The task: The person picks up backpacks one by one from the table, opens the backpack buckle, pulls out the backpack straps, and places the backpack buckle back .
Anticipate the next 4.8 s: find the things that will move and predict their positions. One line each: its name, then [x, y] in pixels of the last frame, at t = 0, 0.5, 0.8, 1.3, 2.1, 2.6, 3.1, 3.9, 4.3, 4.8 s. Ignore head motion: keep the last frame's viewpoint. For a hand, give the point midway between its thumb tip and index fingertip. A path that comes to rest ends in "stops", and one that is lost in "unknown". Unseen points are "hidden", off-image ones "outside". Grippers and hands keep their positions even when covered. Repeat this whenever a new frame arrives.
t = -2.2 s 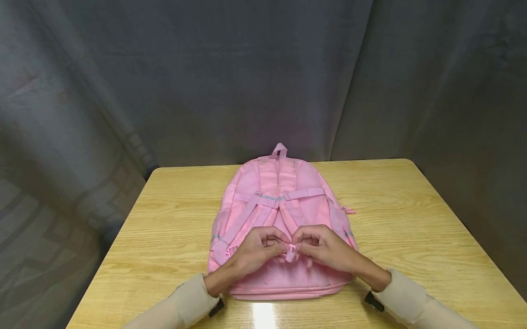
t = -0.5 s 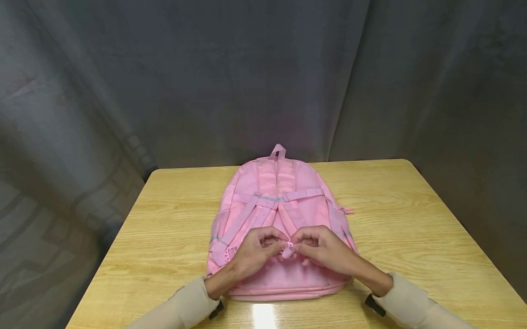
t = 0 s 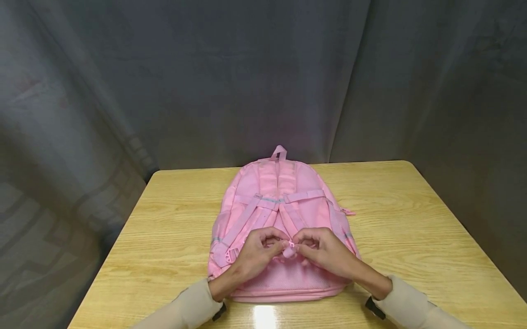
left hand: [292, 246] [292, 249] [294, 254] [295, 261] [293, 263] [290, 255] [288, 250] [291, 259] [291, 256] [287, 251]
right hand: [297, 252] [295, 252] [299, 262] [300, 265] [302, 269] [302, 264] [299, 260] stops

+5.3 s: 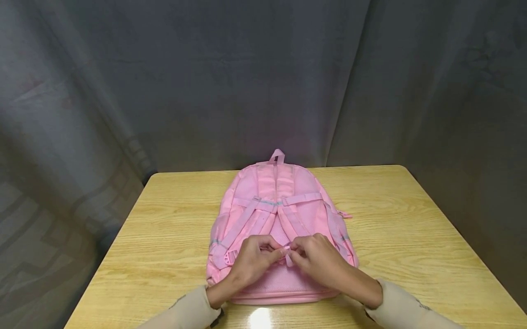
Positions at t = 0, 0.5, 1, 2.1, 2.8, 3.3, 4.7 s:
right hand: [292, 256] [297, 265] stops

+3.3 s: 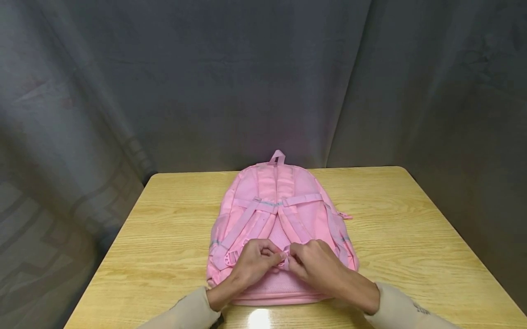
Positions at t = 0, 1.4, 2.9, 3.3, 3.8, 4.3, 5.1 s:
pink backpack chest strap with buckle: [285, 258] [284, 259] [289, 262] [289, 261] [286, 257] [286, 255] [281, 240]
left hand: [288, 260] [288, 260] [288, 264] [286, 263] [279, 259] [277, 256] [273, 239]
right hand: [296, 264] [298, 265] [292, 261] [295, 262] [302, 259] [305, 257] [301, 238]

